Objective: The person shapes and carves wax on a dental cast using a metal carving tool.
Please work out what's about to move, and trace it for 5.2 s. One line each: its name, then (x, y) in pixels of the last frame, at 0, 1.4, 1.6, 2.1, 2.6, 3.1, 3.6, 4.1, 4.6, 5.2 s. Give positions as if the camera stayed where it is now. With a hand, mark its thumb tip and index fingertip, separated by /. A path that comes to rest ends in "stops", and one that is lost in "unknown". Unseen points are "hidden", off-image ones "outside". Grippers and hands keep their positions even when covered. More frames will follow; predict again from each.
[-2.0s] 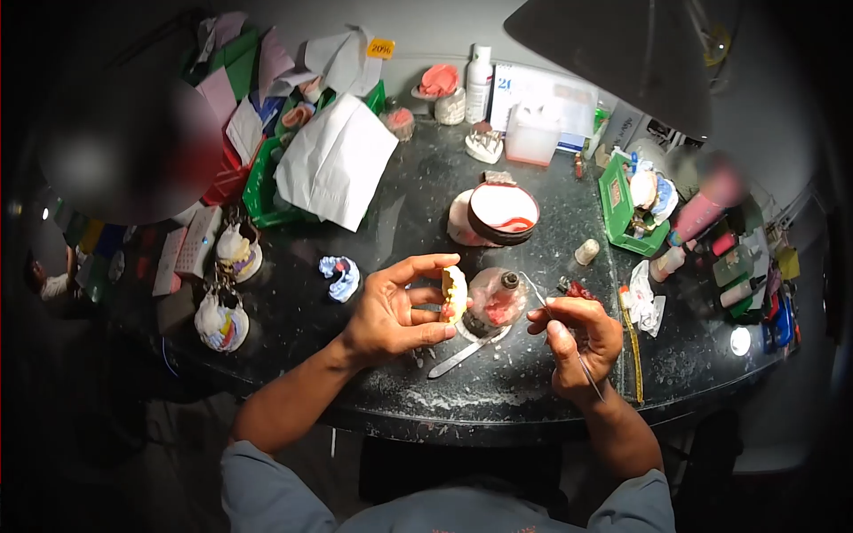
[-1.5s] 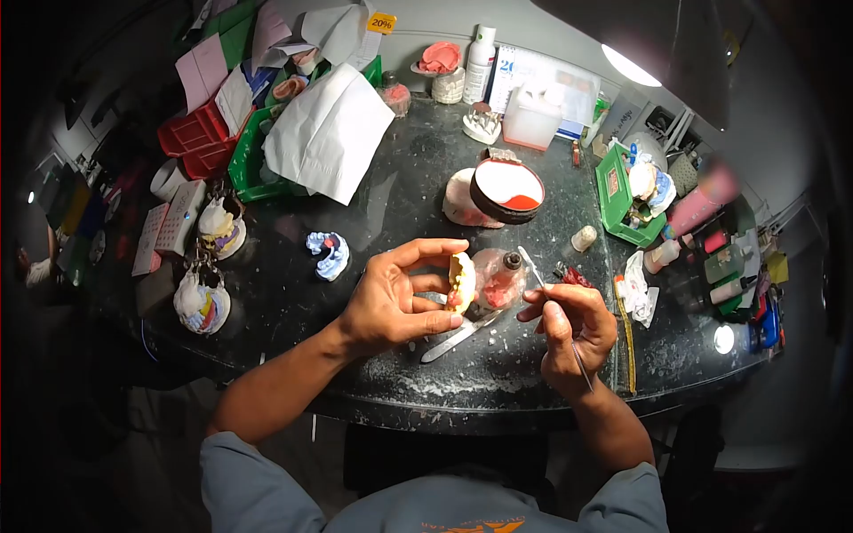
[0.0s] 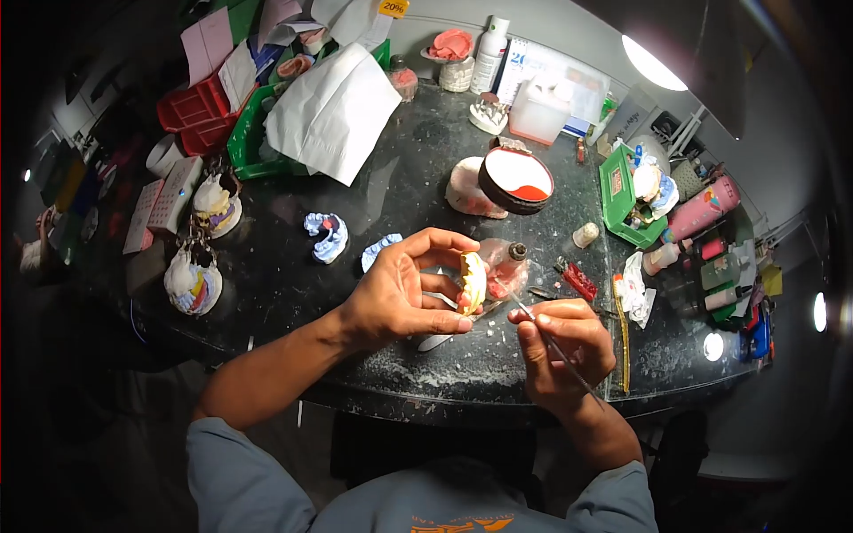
yellow dental cast with pink wax: (472, 284) (463, 287) (466, 288) (465, 286) (465, 286) (461, 289) (458, 284) (455, 279) (447, 254) (452, 260)
thin metal carving tool: (554, 346) (537, 350) (536, 351) (532, 350) (531, 354) (532, 354) (527, 356) (559, 371) (528, 452) (566, 311)
right hand: (518, 324)/(542, 317) (510, 334)/(525, 328) (508, 334)/(524, 330) (504, 334)/(518, 331) (503, 334)/(519, 335) (503, 334)/(520, 334) (499, 335)/(516, 336) (529, 332)/(547, 326) (497, 417)/(524, 419) (555, 300)/(559, 278)

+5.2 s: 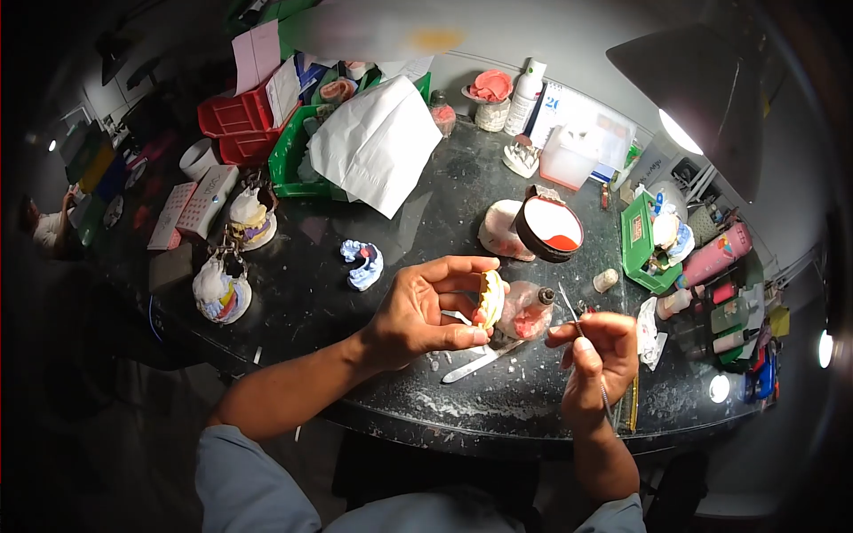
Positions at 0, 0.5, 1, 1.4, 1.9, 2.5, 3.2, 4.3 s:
yellow dental cast with pink wax: (489, 301) (494, 310) (494, 310) (499, 319) (490, 319) stops
thin metal carving tool: (588, 353) (560, 384) (584, 372) (540, 397) (541, 396) (541, 399) (534, 398) (549, 388)
left hand: (478, 343)/(492, 263) (480, 351)/(500, 271) (484, 353)/(501, 271) (483, 361)/(506, 282) (493, 361)/(492, 283) (492, 361)/(486, 283) (493, 354)/(493, 278) (492, 358)/(496, 277)
right hand: (579, 343)/(583, 323) (543, 366)/(554, 353) (566, 355)/(576, 343) (521, 378)/(539, 374) (525, 374)/(541, 376) (525, 375)/(541, 376) (515, 377)/(531, 378) (543, 368)/(548, 368)

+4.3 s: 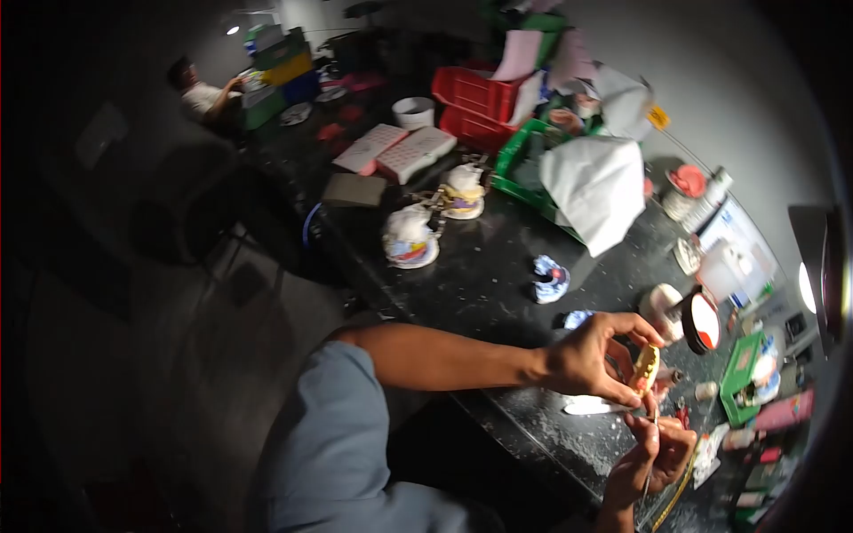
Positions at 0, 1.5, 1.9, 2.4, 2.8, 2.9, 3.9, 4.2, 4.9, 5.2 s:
yellow dental cast with pink wax: (645, 369) (646, 332) (647, 329) (647, 343) (646, 358) (646, 357) (646, 352) (646, 361) (647, 371) (645, 373)
thin metal carving tool: (652, 446) (657, 478) (679, 458) (701, 436) (662, 441) (666, 435) (664, 437) (656, 440) (647, 443) (647, 446)
left hand: (630, 403)/(661, 342) (634, 366)/(659, 309) (634, 356)/(659, 301) (630, 372)/(660, 319) (628, 384)/(658, 334) (631, 386)/(658, 332) (632, 383)/(658, 321) (627, 387)/(658, 332) (631, 395)/(656, 350) (626, 393)/(656, 348)
right hand: (657, 428)/(658, 430) (660, 461)/(674, 416) unknown

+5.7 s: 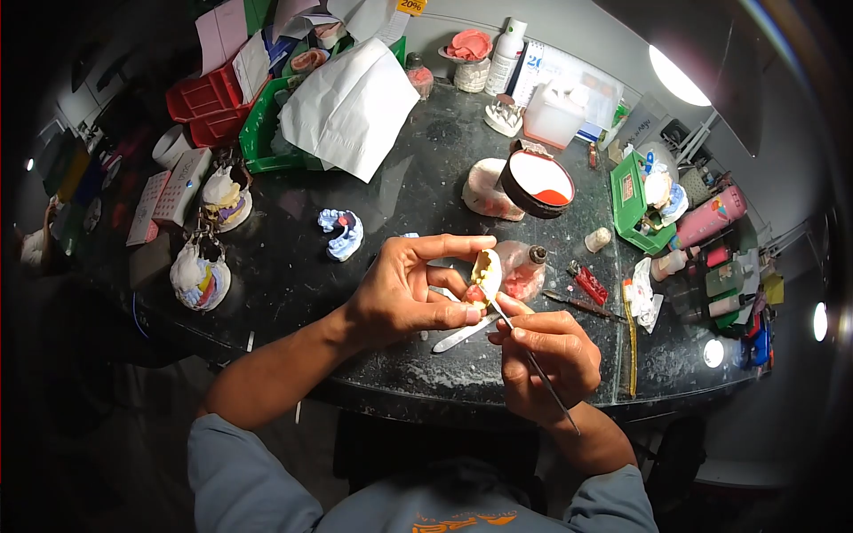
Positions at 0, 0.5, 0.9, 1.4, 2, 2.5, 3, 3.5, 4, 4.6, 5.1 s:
yellow dental cast with pink wax: (485, 278) (485, 277) (470, 267) (462, 260) (462, 254) (464, 257) (480, 269) (485, 272) (474, 267) (467, 256) (467, 266)
thin metal carving tool: (534, 361) (534, 364) (557, 346) (571, 323) (541, 359) (562, 343) (546, 350) (538, 353) (557, 345) stops
left hand: (468, 315)/(487, 243) (472, 318)/(489, 242) (475, 307)/(474, 229) (472, 296)/(463, 224) (470, 288)/(465, 219) (469, 292)/(467, 219) (474, 312)/(482, 229) (477, 313)/(486, 234) (479, 307)/(472, 227) (461, 263)/(467, 219) (465, 265)/(461, 237)
right hand: (504, 338)/(518, 334) (511, 345)/(521, 339) (542, 323)/(546, 316) (560, 306)/(565, 299) (527, 352)/(531, 338) (535, 318)/(545, 303) (528, 333)/(533, 324) (520, 337)/(530, 332) (536, 319)/(549, 312) (527, 319)/(538, 307) (540, 317)/(548, 309)

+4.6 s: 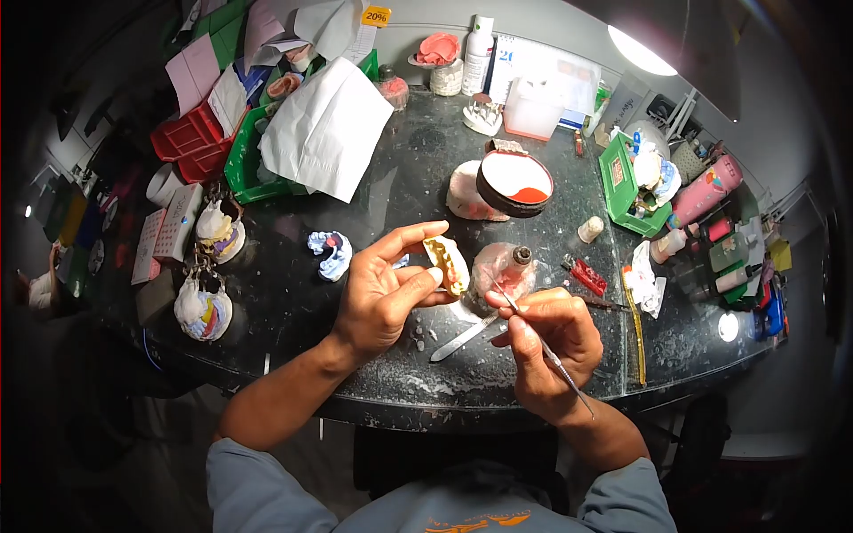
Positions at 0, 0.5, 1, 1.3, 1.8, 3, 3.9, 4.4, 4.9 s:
yellow dental cast with pink wax: (448, 265) (447, 276) (431, 255) (428, 255) (426, 254) (440, 240) (434, 253) (442, 269) (446, 282)
thin metal carving tool: (544, 346) (550, 347) (536, 361) (551, 369) (557, 352) (557, 357) (572, 355) (568, 333) (563, 324)
left hand: (441, 274)/(445, 228) (445, 275)/(439, 247) (430, 255)/(433, 233) (427, 252)/(428, 235) (411, 235)/(420, 235) (425, 254)/(441, 224) (449, 284)/(444, 231) (459, 301)/(447, 245) (464, 314)/(453, 259)
right hand: (512, 323)/(522, 310) (525, 320)/(532, 311) (506, 341)/(518, 337) (517, 335)/(525, 334) (537, 336)/(548, 333) (549, 340)/(557, 332) (554, 330)/(560, 324) (545, 307)/(556, 299) (542, 301)/(553, 293)

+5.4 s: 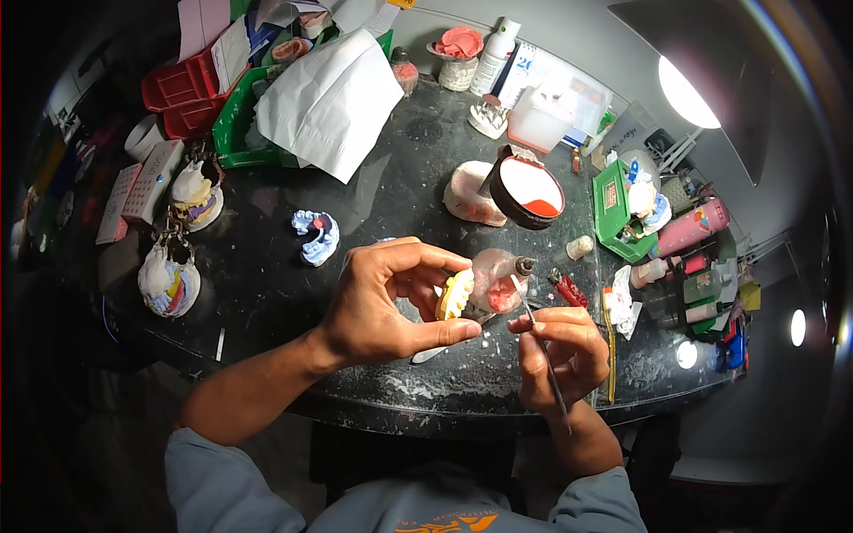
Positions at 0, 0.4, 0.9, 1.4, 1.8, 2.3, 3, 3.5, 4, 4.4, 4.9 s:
yellow dental cast with pink wax: (456, 294) (462, 311) (460, 312) (458, 313) (447, 284) (451, 286) (451, 284) (447, 284) (448, 282) (453, 288) (466, 316)
thin metal carving tool: (545, 360) (524, 373) (520, 375) (519, 373) (619, 327) (670, 307) (663, 299) (659, 307) (569, 334) (561, 336) (531, 379)
left hand: (468, 335)/(468, 273) (469, 349)/(478, 286) (467, 352)/(478, 290) (464, 350)/(475, 288) (456, 315)/(462, 260) (454, 311)/(464, 261) (458, 315)/(466, 262) (457, 314)/(462, 261) (461, 312)/(462, 260) (463, 324)/(467, 266) (467, 354)/(484, 290)
right hand: (525, 331)/(542, 324) (502, 355)/(520, 347) (498, 360)/(517, 353) (500, 358)/(516, 353) (612, 312)/(618, 315) (643, 296)/(646, 305) (637, 284)/(639, 293) (644, 274)/(647, 281) (553, 308)/(568, 309) (544, 314)/(561, 316) (504, 353)/(525, 357)

